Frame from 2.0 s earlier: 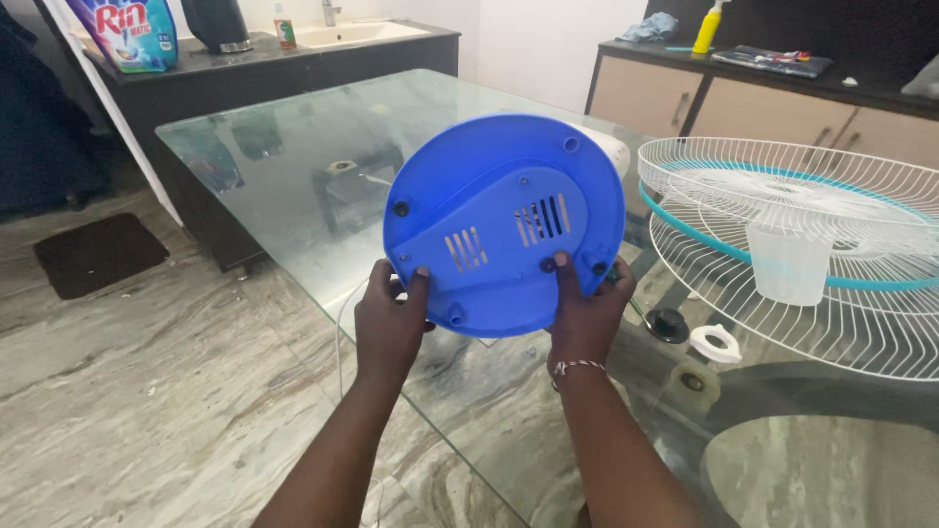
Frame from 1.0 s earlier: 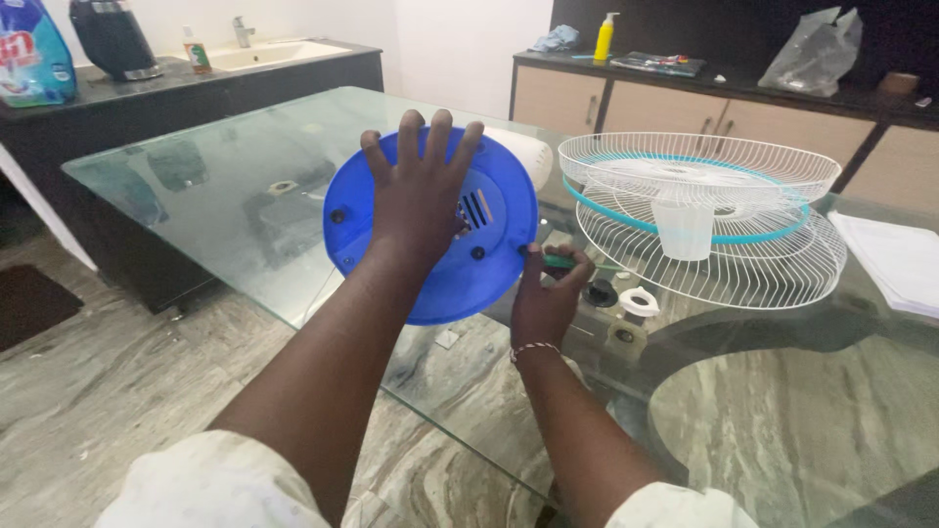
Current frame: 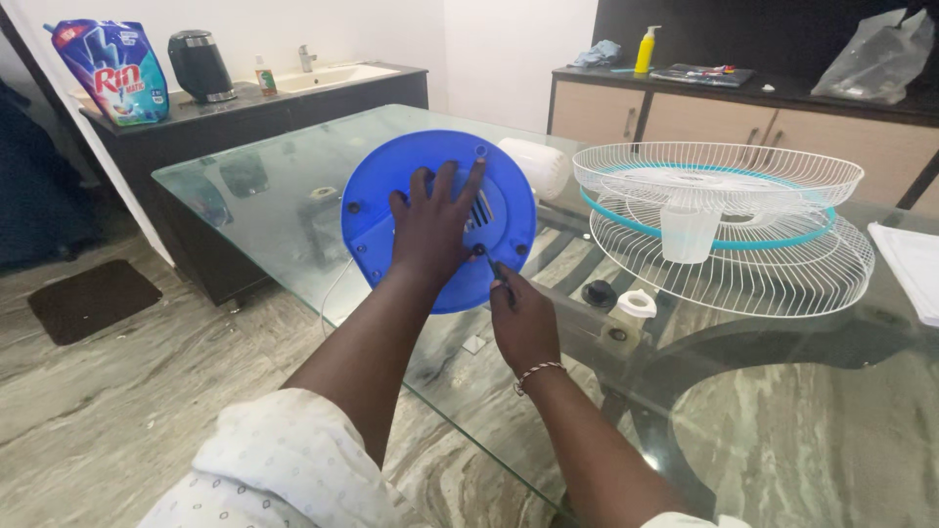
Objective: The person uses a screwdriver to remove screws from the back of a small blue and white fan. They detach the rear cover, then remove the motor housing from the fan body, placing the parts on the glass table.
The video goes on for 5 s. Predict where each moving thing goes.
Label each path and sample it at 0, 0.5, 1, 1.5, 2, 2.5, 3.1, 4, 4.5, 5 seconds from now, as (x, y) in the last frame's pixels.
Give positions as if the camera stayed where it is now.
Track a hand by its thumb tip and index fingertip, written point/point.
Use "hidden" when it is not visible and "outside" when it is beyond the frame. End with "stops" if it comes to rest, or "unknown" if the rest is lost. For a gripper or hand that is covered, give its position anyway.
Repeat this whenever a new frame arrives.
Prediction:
left hand: (472, 258)/(479, 164) (471, 254)/(478, 170) (466, 251)/(477, 169) (464, 256)/(476, 172) (469, 261)/(478, 173) (472, 261)/(481, 177) (463, 225)/(485, 177) (465, 256)/(478, 172) stops
right hand: (495, 284)/(499, 265) (493, 281)/(495, 266) (495, 274)/(488, 269) (499, 269)/(481, 265) (488, 285)/(488, 276) (488, 258)/(487, 255) (471, 270)/(470, 268) (487, 271)/(477, 267) (485, 271)/(475, 267) (479, 266)/(475, 266)

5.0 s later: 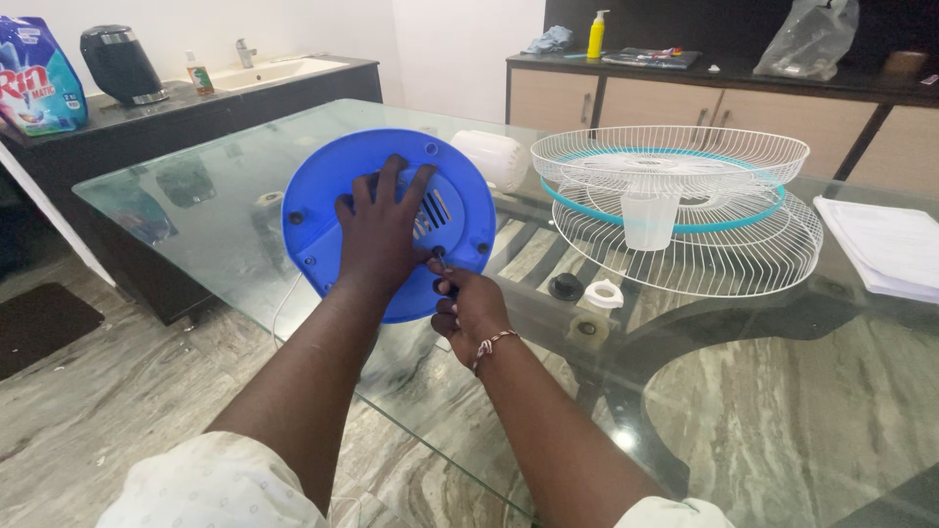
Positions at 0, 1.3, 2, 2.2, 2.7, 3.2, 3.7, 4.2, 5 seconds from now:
right hand: (441, 266)/(436, 268) (439, 265)/(427, 266) (440, 274)/(442, 294) (442, 278)/(424, 282) (449, 279)/(427, 277) (443, 273)/(424, 272) (449, 276)/(426, 270) (452, 273)/(430, 255) (442, 271)/(436, 284)

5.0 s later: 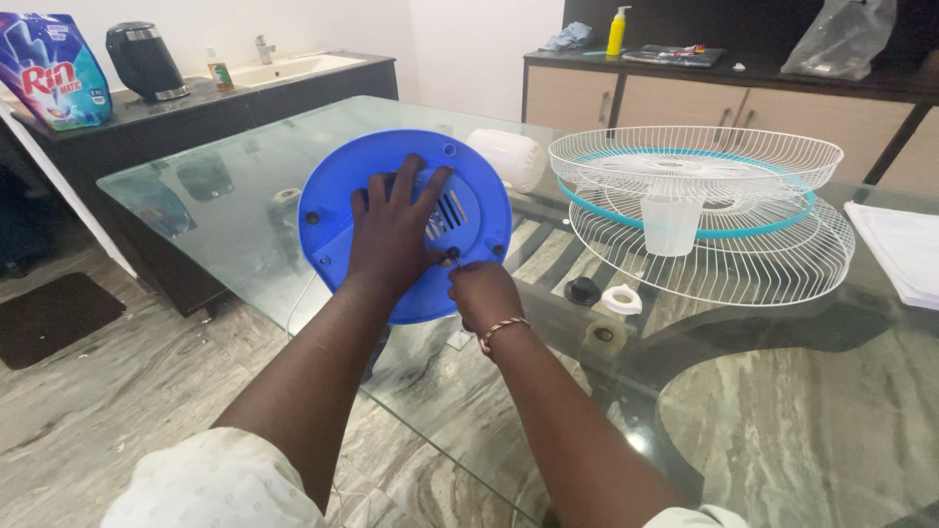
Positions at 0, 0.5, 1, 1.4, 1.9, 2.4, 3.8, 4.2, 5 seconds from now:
green-handled screwdriver: (458, 265) (459, 264) (469, 273) (465, 278) (467, 270) (467, 274) (468, 276) (469, 282) (460, 270)
right hand: (457, 269)/(451, 282) (458, 274)/(460, 279) (468, 269)/(452, 261) (462, 269)/(453, 267) (467, 275)/(463, 274) (464, 273)/(453, 263) (472, 275)/(458, 265) (466, 271)/(453, 268) (460, 271)/(450, 276)

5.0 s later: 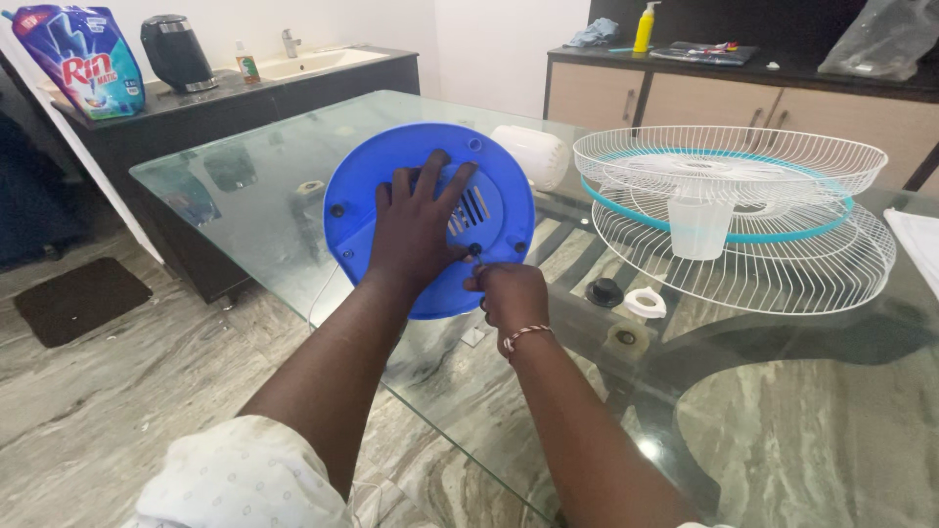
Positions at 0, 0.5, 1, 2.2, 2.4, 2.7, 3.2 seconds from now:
green-handled screwdriver: (480, 268) (484, 266) (492, 278) (500, 264) (510, 266) (497, 270) (487, 278)
right hand: (480, 269)/(469, 274) (483, 272)/(486, 271) (488, 265)/(470, 260) (484, 273)/(484, 282) (489, 264)/(495, 275) (485, 281)/(482, 274) (485, 284)/(474, 279)

